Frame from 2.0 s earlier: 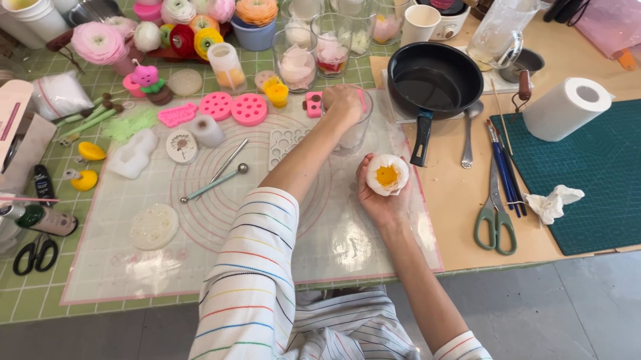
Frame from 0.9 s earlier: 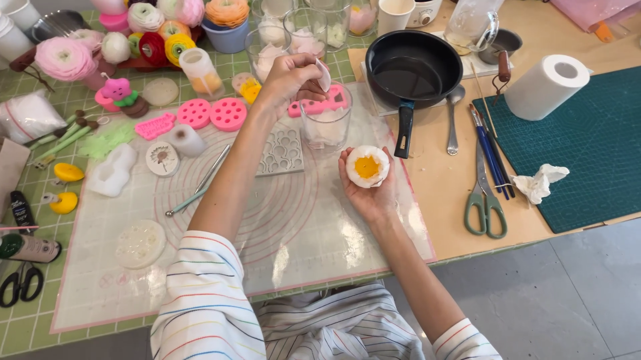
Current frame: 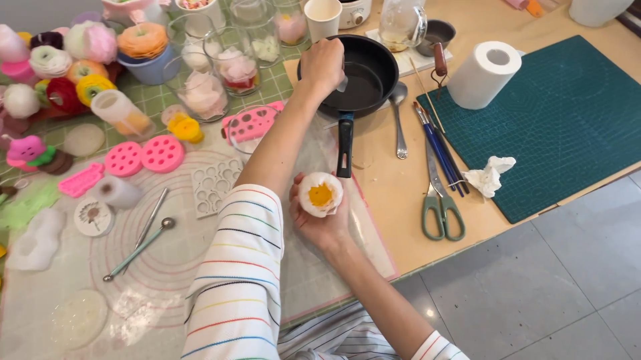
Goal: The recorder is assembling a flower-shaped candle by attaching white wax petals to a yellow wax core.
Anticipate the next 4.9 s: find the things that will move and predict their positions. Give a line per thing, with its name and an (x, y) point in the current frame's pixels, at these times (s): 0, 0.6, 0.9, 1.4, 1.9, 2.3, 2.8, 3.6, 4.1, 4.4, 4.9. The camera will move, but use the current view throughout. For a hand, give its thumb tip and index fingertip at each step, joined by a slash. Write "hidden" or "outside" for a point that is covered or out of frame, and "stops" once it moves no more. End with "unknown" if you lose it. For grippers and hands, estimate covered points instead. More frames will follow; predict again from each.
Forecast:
white wax flower with yellow core: (320, 195) (320, 187) (318, 184) (308, 197) (314, 184) (312, 178) (307, 180) (309, 189) (318, 184) (315, 177) (309, 177)
thin white wax petal: (343, 82) (345, 78) (346, 76) (339, 84) (337, 88) (333, 88) (327, 89) (327, 89) (328, 87) (324, 83) (319, 83)
left hand: (332, 69)/(335, 66) (332, 76)/(335, 68) (336, 68)/(341, 65) (331, 75)/(331, 72) (332, 80)/(331, 77) (327, 79)/(326, 76) (321, 79)/(320, 76) (324, 80)/(323, 76) (325, 78)/(322, 76) (315, 74)/(315, 74) (311, 75)/(310, 73)
right hand: (335, 173)/(305, 175) (336, 164)/(306, 167) (340, 163)/(304, 168) (325, 178)/(304, 174) (333, 171)/(293, 172) (338, 171)/(294, 166) (336, 168)/(298, 163) (328, 173)/(296, 168) (332, 171)/(300, 170) (338, 169)/(295, 164) (338, 166)/(296, 162)

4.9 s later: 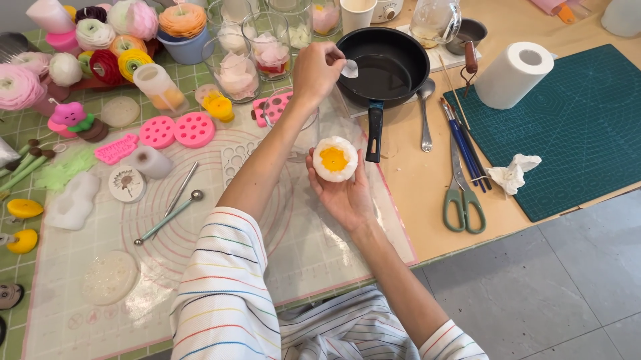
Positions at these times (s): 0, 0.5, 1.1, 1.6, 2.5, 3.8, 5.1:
white wax flower with yellow core: (335, 159) (329, 163) (332, 171) (336, 167) (335, 166) (339, 164) (352, 162)
thin white wax petal: (350, 69) (349, 69) (309, 123) (312, 138) (315, 147) (319, 147) (332, 142)
left hand: (343, 60)/(342, 59) (340, 62)/(339, 61) (299, 115)/(299, 114) (304, 130)/(302, 126) (312, 136)/(312, 134) (301, 122)/(310, 129) (331, 202)/(340, 138)
right hand: (363, 150)/(323, 143) (353, 155)/(323, 145) (354, 153)/(322, 152) (354, 155)/(324, 150) (357, 151)/(329, 148) (365, 151)/(338, 145) (372, 155)/(348, 143)

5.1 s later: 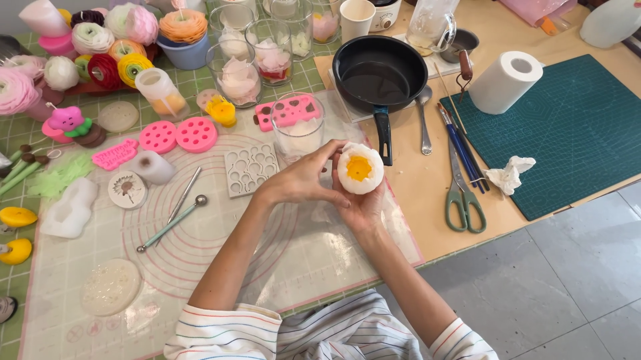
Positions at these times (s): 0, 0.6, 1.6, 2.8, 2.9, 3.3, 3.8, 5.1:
white wax flower with yellow core: (360, 169) (365, 178) (362, 183) (361, 182) (361, 182) (359, 184) (364, 186) (351, 177)
thin white wax petal: (346, 149) hidden (347, 162) (345, 159) (341, 156) (339, 156) (331, 144) (377, 89)
left hand: (345, 209)/(352, 145) (348, 205)/(355, 154) (342, 172)/(346, 159) (339, 158)/(339, 154) (333, 151)/(336, 145) (330, 150)/(329, 146) (321, 138)/(320, 133) (318, 132)/(313, 81)
right hand: (380, 161)/(355, 150) (378, 167)/(351, 157) (373, 160)/(351, 155) (374, 163)/(355, 163) (375, 164)/(357, 165) (376, 161)/(348, 161) (376, 161)/(351, 152) (374, 165)/(352, 160)

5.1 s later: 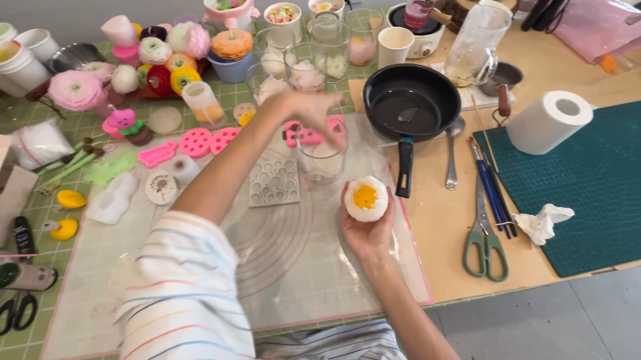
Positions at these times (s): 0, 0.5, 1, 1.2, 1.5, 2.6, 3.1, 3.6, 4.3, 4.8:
white wax flower with yellow core: (366, 198) (366, 200) (358, 200) (354, 199) (350, 194) (359, 194) (360, 194) (359, 192) (374, 191) (370, 194)
clear glass of pale wax petals: (322, 153) (283, 74) (218, 52) (230, 69) (226, 74) stops
clear glass of white wax petals: (274, 56) (274, 56) (274, 56) (274, 56) (274, 56) (274, 56) (276, 50) (276, 48) (322, 116) (324, 158)
left hand: (338, 150)/(341, 100) (290, 59)/(269, 18) (233, 45)/(198, 11) (238, 54)/(207, 27) (241, 62)/(222, 48) (252, 62)/(226, 38) (294, 44)/(268, 12) (294, 36)/(257, 5) (341, 95)/(318, 56) (342, 144)/(322, 110)
right hand: (390, 189)/(369, 180) (387, 189)/(364, 183) (379, 187)/(357, 181) (376, 187)/(353, 179) (372, 180)/(348, 176) (379, 180)/(355, 175) (380, 179)/(356, 175) (381, 177)/(358, 172) (393, 182)/(369, 172) (392, 182)/(365, 175)

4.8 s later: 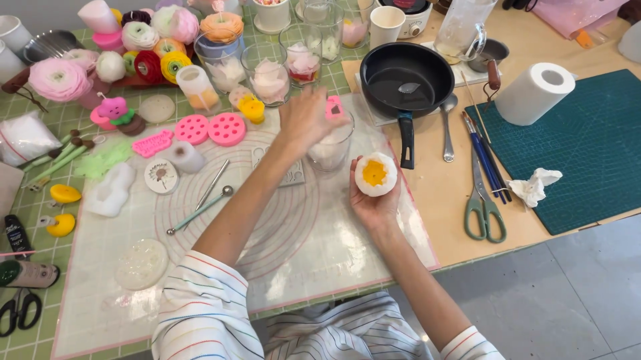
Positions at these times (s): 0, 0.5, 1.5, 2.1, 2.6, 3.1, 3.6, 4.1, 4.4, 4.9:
white wax flower with yellow core: (376, 174) (372, 175) (373, 176) (375, 168) (367, 171) (354, 179) (353, 190) (352, 191) (352, 192) (352, 196)
thin white wax petal: hidden hidden (428, 67) (419, 82) (410, 95) (367, 138) (365, 166) (362, 171) (363, 172) (363, 178)
clear glass of white wax petals: (330, 140) (325, 125) stops
left hand: (346, 124)/(324, 91) (328, 133)/(331, 134) (417, 49)/(425, 48) (398, 75)/(403, 73) (406, 84)/(409, 81) (355, 134)/(358, 124) (355, 164)/(357, 156) (351, 170)/(353, 160) (352, 173)/(351, 166) (350, 178)/(355, 168)
right hand: (397, 161)/(370, 155) (394, 161)/(367, 156) (386, 167)/(366, 161) (394, 153)/(367, 152) (391, 154)/(357, 151) (372, 158)/(354, 156) (371, 157)/(343, 164) (369, 157)/(343, 167) (367, 158)/(343, 167) (366, 167)/(350, 168)

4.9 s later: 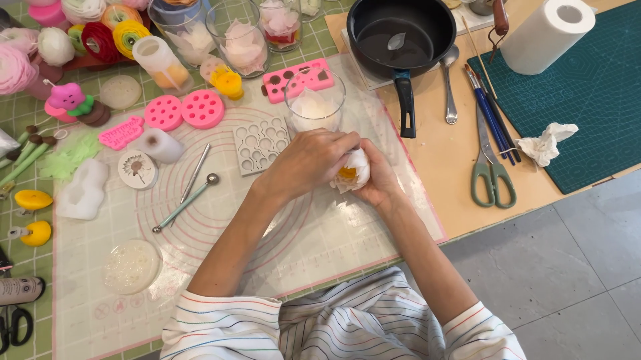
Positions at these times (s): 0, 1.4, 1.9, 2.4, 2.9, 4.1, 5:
white wax flower with yellow core: (350, 171) (358, 155) (362, 159) (363, 165) (361, 168) (355, 180) (357, 179)
thin white wax petal: (361, 157) (369, 134) (372, 132) (374, 139) (373, 141) (369, 157) (372, 157)
left hand: (347, 158)/(352, 147) (379, 119)/(371, 118) (381, 119)/(377, 116) (381, 132)/(376, 110) (373, 135)/(370, 114) (369, 149)/(368, 125) (366, 138)/(369, 124)
right hand: (363, 139)/(345, 141) (366, 131)/(347, 134) (378, 133)/(352, 135) (378, 139)/(355, 140) (377, 143)/(351, 142) (377, 153)/(348, 150) (389, 150)/(355, 146)

